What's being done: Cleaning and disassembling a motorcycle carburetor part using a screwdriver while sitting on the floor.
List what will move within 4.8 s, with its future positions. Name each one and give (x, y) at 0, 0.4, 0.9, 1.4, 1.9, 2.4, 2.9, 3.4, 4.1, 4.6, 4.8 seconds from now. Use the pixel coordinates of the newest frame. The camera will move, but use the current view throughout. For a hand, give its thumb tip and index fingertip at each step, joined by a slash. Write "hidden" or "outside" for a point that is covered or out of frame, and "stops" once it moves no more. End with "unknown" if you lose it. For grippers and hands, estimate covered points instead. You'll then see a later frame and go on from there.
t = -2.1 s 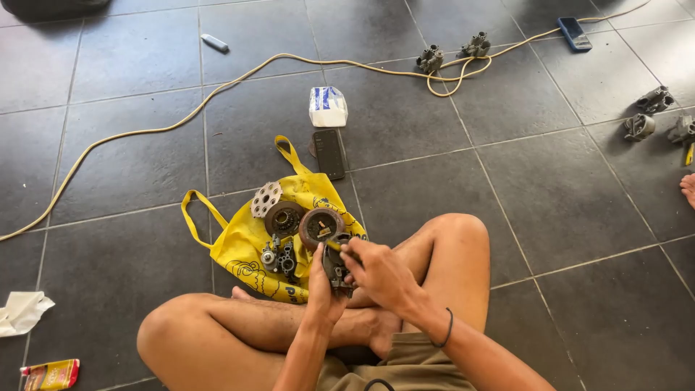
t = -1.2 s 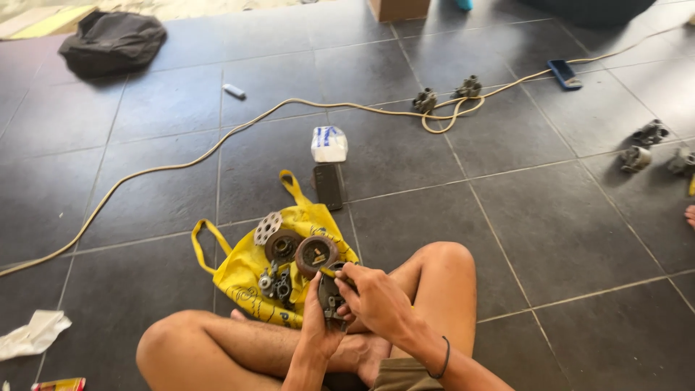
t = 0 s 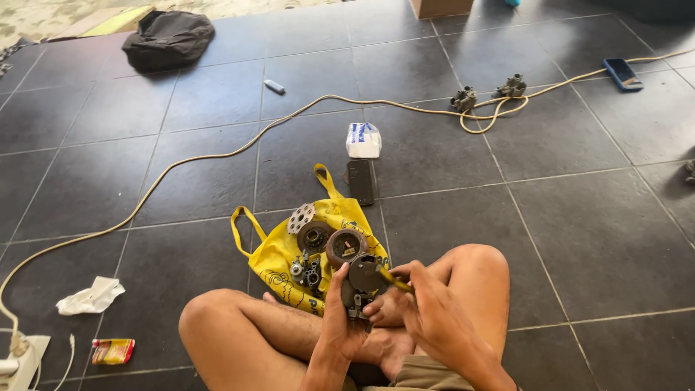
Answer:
dark metal carburetor: (363, 285) (360, 301) (358, 290) (350, 287) (333, 274) (301, 146) (277, 104) (258, 96) (244, 74) (246, 68) (245, 59)
yellow-handled tool: (408, 289) (408, 316) (399, 284) (412, 290) (376, 275) (346, 154) (339, 84) (310, 38) (295, 26) (307, 23) (310, 17)
left hand: (346, 263)/(376, 270) (345, 277)/(377, 289) (340, 266)/(372, 282) (328, 265)/(368, 268) (315, 258)/(344, 265) (275, 124)/(312, 132) (247, 75)/(292, 83) (231, 63)/(275, 73) (222, 44)/(263, 55) (221, 26)/(262, 54) (219, 12)/(257, 46)
right hand: (404, 295)/(396, 275) (380, 311)/(384, 301) (379, 289)/(382, 278) (406, 262)/(395, 258) (347, 278)/(361, 276) (312, 150)/(321, 145) (291, 87)/(307, 88) (271, 76)/(282, 74) (264, 56)/(263, 55) (270, 52)/(277, 53) (274, 47)/(281, 48)

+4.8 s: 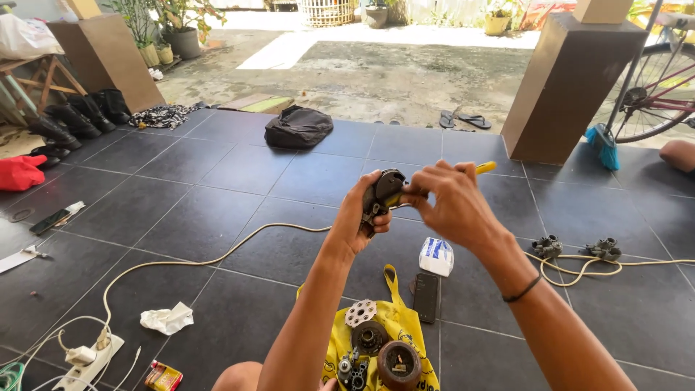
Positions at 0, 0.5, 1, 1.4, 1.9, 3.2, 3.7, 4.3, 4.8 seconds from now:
dark metal carburetor: (382, 198) (385, 198) (384, 190) (383, 148) (377, 106) (372, 113) (372, 119) stops
yellow-handled tool: (441, 184) (446, 178) (445, 164) (448, 129) (458, 76) (446, 87) (445, 95) (438, 102) (443, 96)
left hand: (376, 166)/(393, 190) (384, 166)/(388, 192) (383, 156)/(384, 184) (388, 110)/(387, 143) (375, 67)/(385, 103) (368, 78)/(393, 97) (366, 86)/(390, 105) (365, 90)/(387, 112) (370, 88)/(390, 111)
right hand: (406, 195)/(412, 198) (413, 191)/(415, 192) (409, 183)/(413, 183) (411, 145)/(418, 148) (408, 102)/(418, 104) (404, 100)/(407, 102) (405, 109)/(410, 109) (399, 117)/(405, 119) (400, 115)/(408, 115)

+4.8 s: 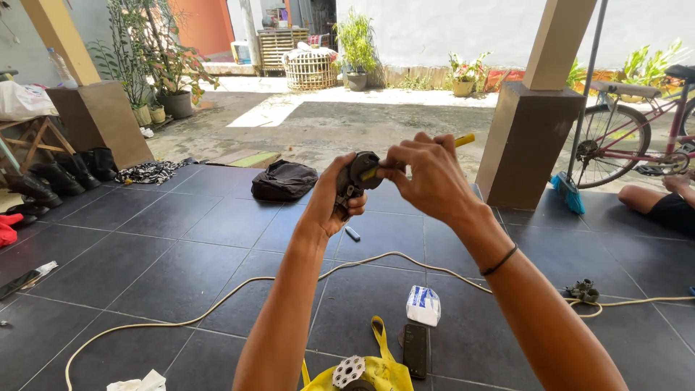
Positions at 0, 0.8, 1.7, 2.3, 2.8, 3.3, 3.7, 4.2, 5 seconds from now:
dark metal carburetor: (355, 180) (352, 183) (349, 181) (350, 179) (349, 178) (356, 183) (366, 182) (375, 185) (372, 190)
yellow-handled tool: (417, 157) (415, 158) (412, 157) (412, 160) (412, 160) (418, 167) (430, 161) (437, 167) (428, 174)
left hand: (353, 150)/(371, 170) (348, 153)/(369, 173) (342, 153)/(364, 171) (344, 156)/(371, 170) (344, 157)/(372, 169) (351, 158)/(375, 177) (361, 153)/(380, 177) (371, 156)/(385, 183) (371, 158)/(382, 184)
right hand: (381, 174)/(387, 174) (379, 174)/(381, 173) (376, 172)/(379, 172) (378, 178)/(379, 176) (380, 174)/(381, 175) (382, 182)/(388, 182) (391, 180)/(398, 182) (397, 185)/(404, 187) (397, 184)/(403, 186)

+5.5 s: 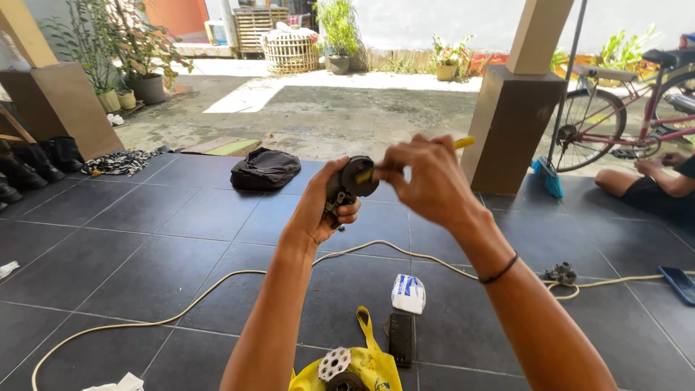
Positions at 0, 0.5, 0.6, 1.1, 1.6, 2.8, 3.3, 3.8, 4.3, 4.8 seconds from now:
dark metal carburetor: (351, 187) (349, 186) (347, 186) (347, 189) (349, 189) (339, 186) (338, 185) (335, 191) (339, 236) (353, 339)
yellow-handled tool: (415, 160) (416, 157) (404, 170) (411, 168) (411, 174) (401, 173) (403, 171) (402, 174) (409, 215) (415, 331)
left hand: (347, 154)/(358, 182) (346, 152)/(359, 179) (345, 153)/(359, 179) (344, 153)/(358, 181) (347, 156)/(363, 182) (333, 156)/(360, 178) (330, 157)/(359, 174) (333, 160)/(357, 179) (332, 204)/(359, 230) (338, 308)/(374, 321)
right hand: (376, 176)/(383, 178) (375, 178)/(381, 181) (371, 183)/(379, 185) (373, 179)/(381, 181) (373, 187)/(378, 188) (367, 188)/(367, 185) (370, 184)/(368, 181) (365, 187)/(370, 183) (365, 238)/(370, 241) (373, 344)/(384, 348)

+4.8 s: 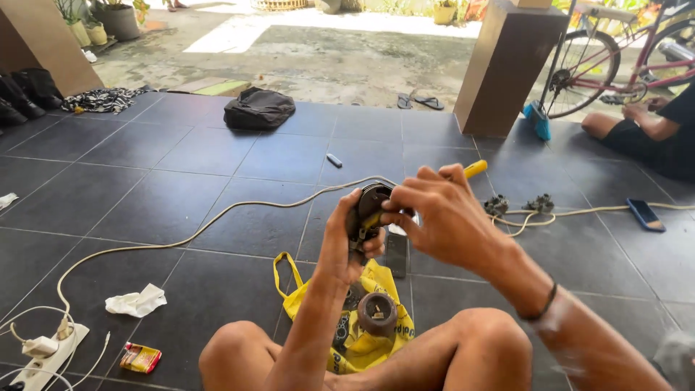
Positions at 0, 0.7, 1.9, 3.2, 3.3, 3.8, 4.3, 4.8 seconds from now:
dark metal carburetor: (368, 216) (378, 255) (366, 307) (369, 322) (367, 318) (368, 318) (363, 318) (361, 318)
yellow-handled tool: (426, 194) (436, 216) (428, 245) (416, 257) (416, 256) (416, 260) (413, 258) (405, 266)
left hand: (356, 191)/(387, 202) (362, 228)/(396, 234) (363, 271)/(369, 292) (358, 292)/(367, 290) (358, 292)/(365, 295) (355, 292)/(371, 294) stops
right hand: (390, 208)/(400, 209) (389, 243)/(402, 243) (366, 301)/(391, 282) (363, 308)/(392, 289) (359, 312)/(389, 294) (358, 320)/(386, 298) (362, 313)/(390, 293) (360, 317)/(386, 297)

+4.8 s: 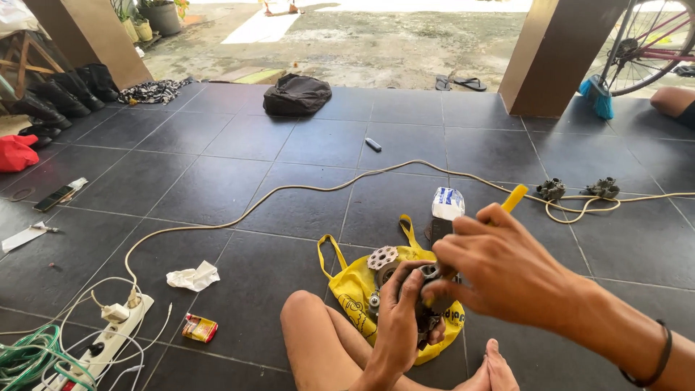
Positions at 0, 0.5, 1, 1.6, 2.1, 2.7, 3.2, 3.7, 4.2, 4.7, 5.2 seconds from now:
dark metal carburetor: (428, 295) (432, 297) (426, 297) (425, 301) (424, 303) (421, 299) (421, 303) (402, 280) (421, 302) (428, 307) (424, 311)
yellow-handled tool: (477, 243) (486, 241) (474, 250) (467, 264) (468, 264) (473, 254) (474, 249) (464, 229) (488, 244) (487, 253) (479, 262)
left hand: (418, 272)/(434, 272) (422, 273)/(435, 275) (424, 275)/(435, 277) (421, 278)/(433, 280) (421, 277)/(434, 278) (418, 278)/(430, 276) (420, 281)/(422, 280) (409, 272)/(412, 267) (417, 282)/(426, 277) (424, 284)/(435, 281) (424, 292)/(435, 284)
right hand: (428, 294)/(455, 275) (432, 291)/(462, 274) (423, 302)/(454, 284) (420, 308)/(449, 289) (422, 309)/(447, 288) (421, 298)/(452, 282) (429, 293)/(453, 276) (429, 257)/(447, 269) (443, 287)/(466, 272) (440, 297)/(461, 279) (429, 310)/(453, 290)

